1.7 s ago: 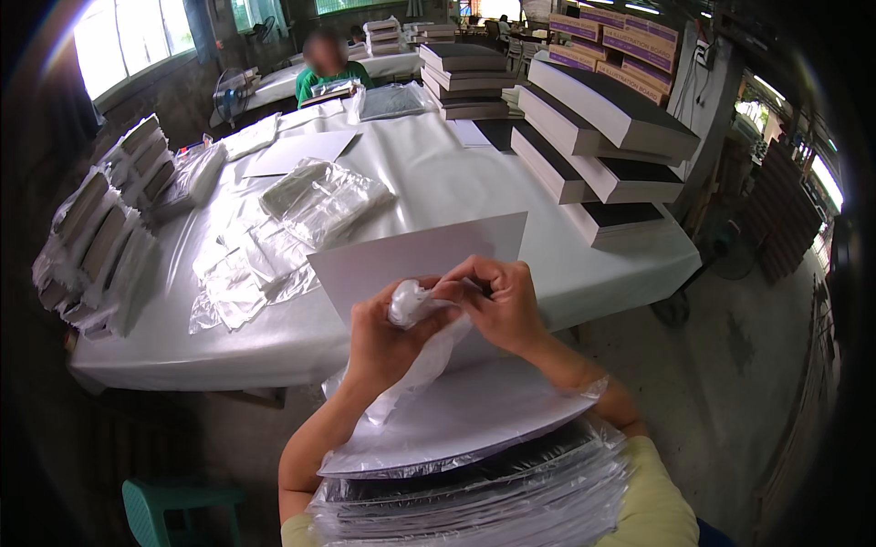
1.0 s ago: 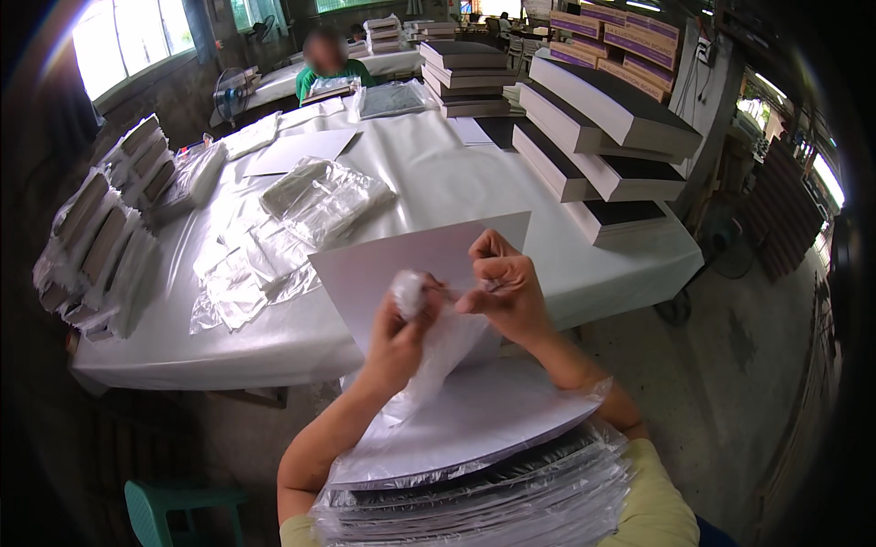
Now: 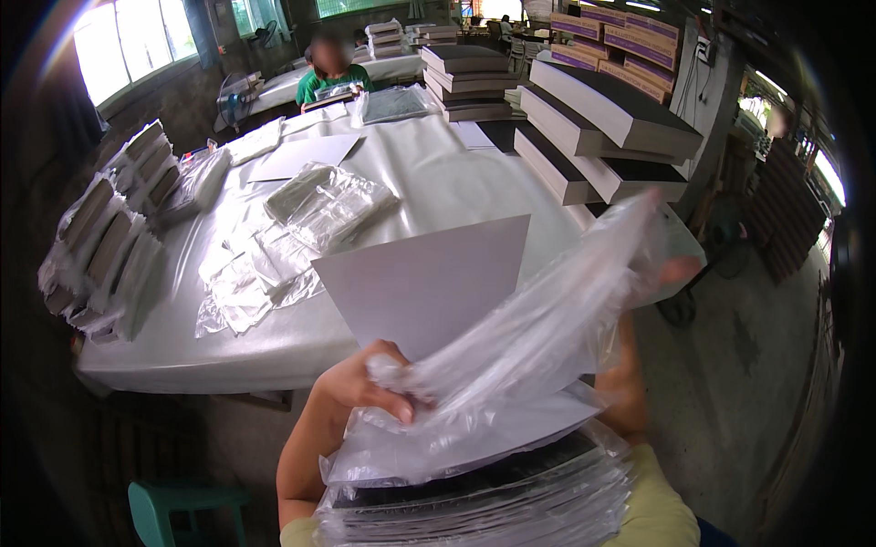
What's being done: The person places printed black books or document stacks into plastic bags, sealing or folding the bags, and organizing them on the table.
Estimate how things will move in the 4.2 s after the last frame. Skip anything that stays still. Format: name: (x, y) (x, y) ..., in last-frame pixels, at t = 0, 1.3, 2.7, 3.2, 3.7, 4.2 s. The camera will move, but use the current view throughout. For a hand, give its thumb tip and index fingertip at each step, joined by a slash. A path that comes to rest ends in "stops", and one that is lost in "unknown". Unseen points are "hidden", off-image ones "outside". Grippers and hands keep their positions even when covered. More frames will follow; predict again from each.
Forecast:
stack of plastic-wrapped boards: (474, 487) (474, 487) (478, 483) (476, 475) (473, 458) (459, 440)
bunch of clear plastic bags: (390, 383) (319, 354) (354, 392) (370, 376) hidden hidden
white-faced board: (424, 287) (424, 287) (474, 419) (471, 418) (469, 404) (448, 378)
clear plastic bag: (541, 328) (458, 345) (467, 426) (469, 426) (466, 414) (454, 395)
left hand: (387, 410)/(401, 353) (356, 373)/(355, 317) (364, 394)/(369, 372) (381, 377)/(388, 380) (361, 402)/(364, 392) (327, 433)/(314, 413)
right hand: (550, 310)/(507, 334) (586, 348)/(559, 304) (525, 372)/(515, 351) (528, 371)/(518, 349) (544, 356)/(533, 335) (589, 333)/(571, 310)

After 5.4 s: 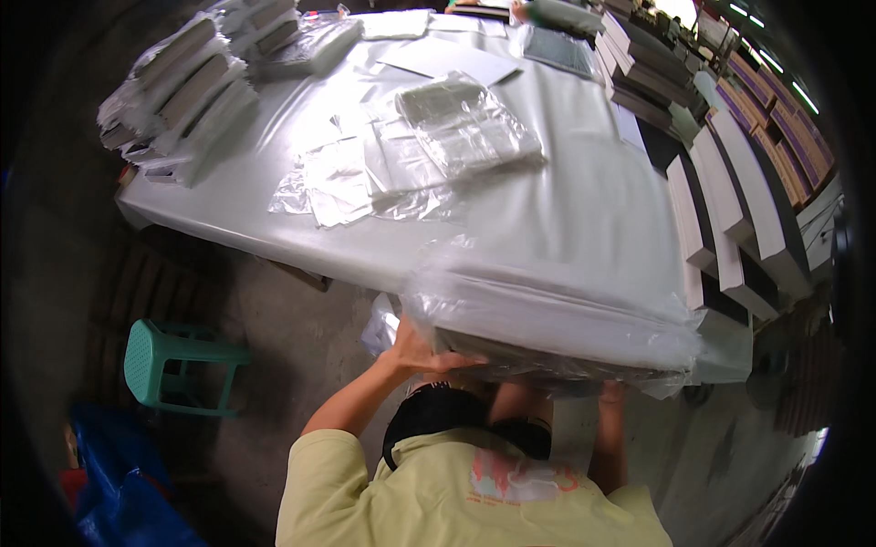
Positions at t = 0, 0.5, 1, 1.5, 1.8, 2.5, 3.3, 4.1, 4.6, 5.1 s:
stack of plastic-wrapped boards: (547, 332) (648, 171) (614, 166) (610, 158) (607, 152) (521, 63) (253, 145) (266, 134) (285, 113) (285, 113)
bunch of clear plastic bags: (383, 325) (379, 311) (408, 266) (405, 258) (409, 278) (330, 241) (178, 242) (163, 207) (218, 306) (337, 328)
left hand: (471, 366)/(465, 311) (582, 168)/(523, 106) (500, 232)/(501, 184) (519, 196)/(490, 89) (505, 234)/(507, 169) (416, 179)/(403, 124) (215, 158)/(214, 173) (218, 146)/(206, 147) (238, 301)/(237, 303) (382, 342)/(378, 352)
right hand: (632, 380)/(623, 350) (747, 275)/(733, 233) (690, 239)/(707, 201) (664, 231)/(703, 180) (648, 239)/(678, 194) (630, 170)/(642, 147) (281, 130)/(289, 141) (300, 126)/(309, 138) (290, 105)/(312, 112) (338, 314)/(337, 272)

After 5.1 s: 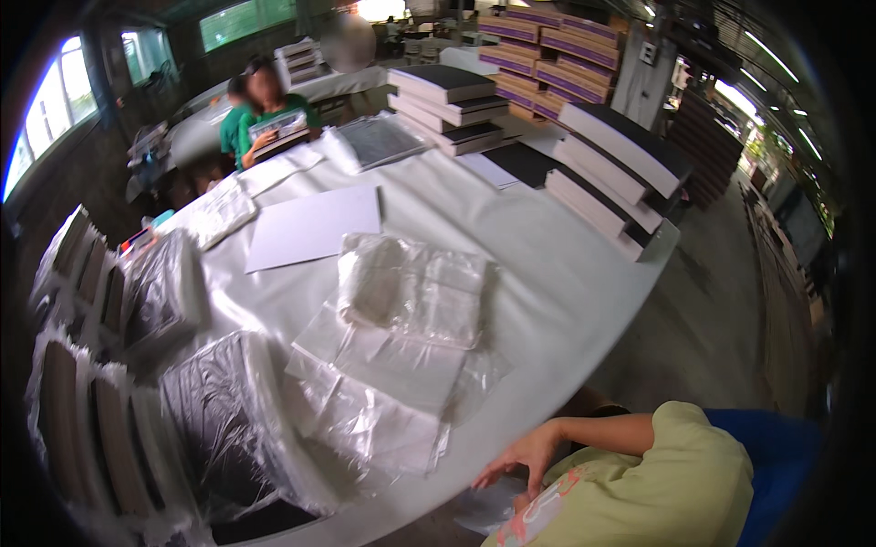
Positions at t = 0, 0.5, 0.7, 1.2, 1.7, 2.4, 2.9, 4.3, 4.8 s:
bunch of clear plastic bags: (486, 509) (554, 418) (566, 410) (610, 343) (619, 410) (561, 504) (574, 437) (649, 335) (600, 473)
thick stack of black boards: (623, 146) (623, 146) (623, 146) (623, 146) (623, 146) (626, 147) (639, 161) (642, 232) (592, 339)
left hand: (527, 480)/(525, 487) (557, 415)/(555, 425) (567, 386)/(565, 396) (631, 312)/(632, 324) (615, 403)/(621, 410) (566, 508)/(554, 514) (582, 434)/(578, 434) (665, 284)/(647, 278) (619, 461)/(602, 435)
right hand: (536, 498)/(477, 485) (590, 407)/(556, 415) (584, 428)/(556, 416) (623, 384)/(610, 377) (598, 370)/(585, 357) (663, 190)/(676, 162) (667, 200)/(667, 182) (687, 212)/(669, 219) (656, 346)/(643, 306)

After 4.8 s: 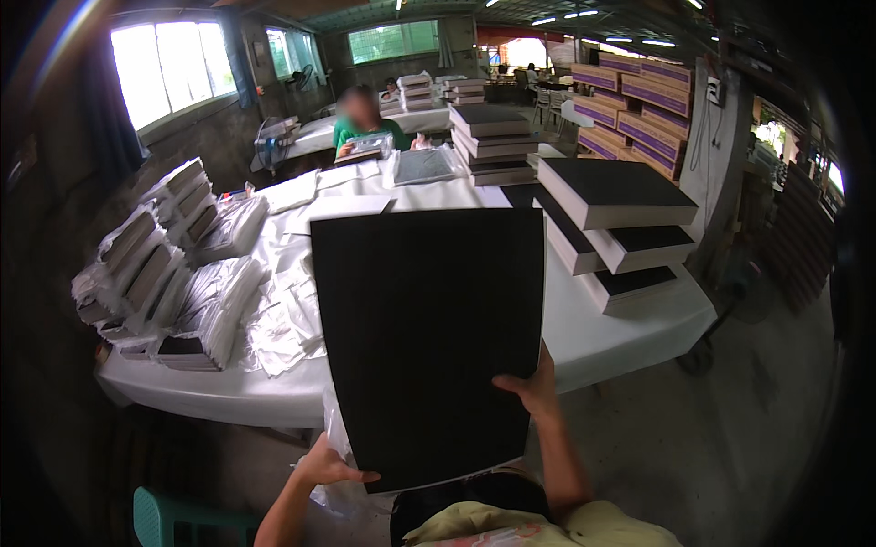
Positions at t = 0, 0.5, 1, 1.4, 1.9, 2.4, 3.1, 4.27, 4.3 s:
bunch of clear plastic bags: (339, 458) (388, 486) (375, 458) (339, 477) (467, 427) (443, 444) (380, 455) (456, 411) (471, 410)
thick stack of black boards: (431, 342) (443, 393) (455, 376) (456, 380) (454, 359) stops
clear plastic bag: hidden hidden hidden hidden hidden hidden (484, 439) (495, 415) (502, 413)
left hand: (378, 477)/(373, 431) (409, 471)/(409, 447) (388, 457)/(375, 446) (321, 481)/(354, 468) (471, 438)/(483, 427) (458, 441)/(453, 429) (358, 440)/(371, 434) (499, 427)/(484, 387) (511, 434)/(494, 389)
right hand: (491, 381)/(516, 335) (490, 434)/(511, 387) (500, 419)/(519, 376) (501, 412)/(530, 370) (494, 429)/(497, 424) (464, 439)/(486, 395) (547, 383)/(543, 368) (507, 398)/(512, 393) (508, 399)/(512, 395)

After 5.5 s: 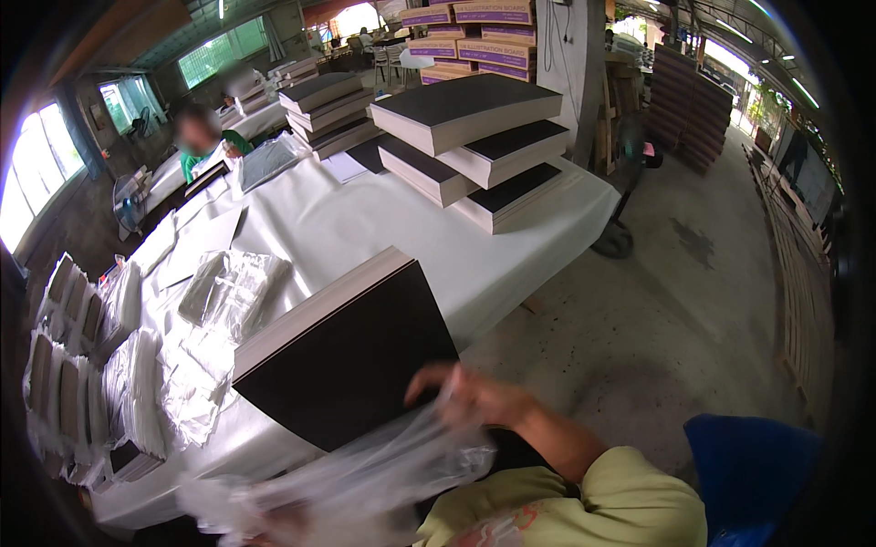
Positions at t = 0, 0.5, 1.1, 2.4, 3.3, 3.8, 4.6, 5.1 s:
bunch of clear plastic bags: (239, 513) (213, 492) (260, 473) (362, 504) (259, 470) (329, 428) (250, 509) (336, 434)
black and white board: (356, 366) (356, 366) (356, 366) (428, 423) (476, 518) stops
clear plastic bag: (376, 472) (336, 497) (386, 450) (434, 427) (488, 524) stops
left hand: (369, 496)/(364, 464) (293, 486)/(275, 467) (284, 486)/(264, 457) (350, 466)/(349, 445) (254, 504)/(254, 420) (306, 446)/(349, 400) (213, 487)/(221, 487) (375, 416)/(352, 390)
right hand: (446, 386)/(423, 402) (461, 506)/(431, 513) (480, 421)/(433, 358) (523, 371)/(510, 361) (385, 484)/(350, 431) (354, 430)/(349, 406) (401, 339)/(398, 295) (369, 393)/(354, 370)

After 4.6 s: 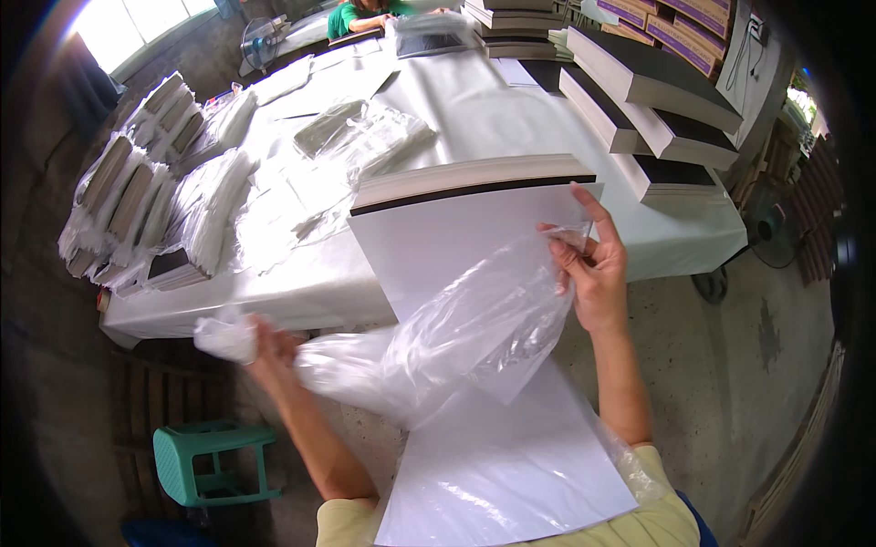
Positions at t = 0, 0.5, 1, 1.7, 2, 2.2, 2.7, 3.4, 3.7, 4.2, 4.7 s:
bunch of clear plastic bags: (294, 356) (438, 309) (420, 305) (424, 318) (413, 317) (412, 316) (402, 311) (293, 314) (406, 380) (342, 363) (360, 338)
clear plastic bag: (472, 321) (482, 326) (477, 313) (480, 324) (478, 325) (477, 321) (472, 317) (434, 342) (576, 357) (532, 340) (487, 310)
left hand: (258, 319)/(265, 322) (493, 307)/(478, 271) (468, 301)/(456, 281) (470, 307)/(455, 302) (469, 307)/(452, 300) (467, 307)/(453, 300) (444, 293)/(448, 287) (263, 316)/(293, 299) (381, 419)/(426, 373) (348, 378)/(379, 346) (379, 340)/(373, 296)
right hand: (552, 243)/(564, 201) (494, 282)/(492, 251) (490, 279)/(501, 238) (493, 279)/(501, 265) (497, 277)/(512, 231) (490, 283)/(500, 235) (485, 279)/(489, 287) (592, 327)/(527, 302) (651, 329)/(589, 301) (688, 280)/(619, 240) (592, 316)/(604, 297)

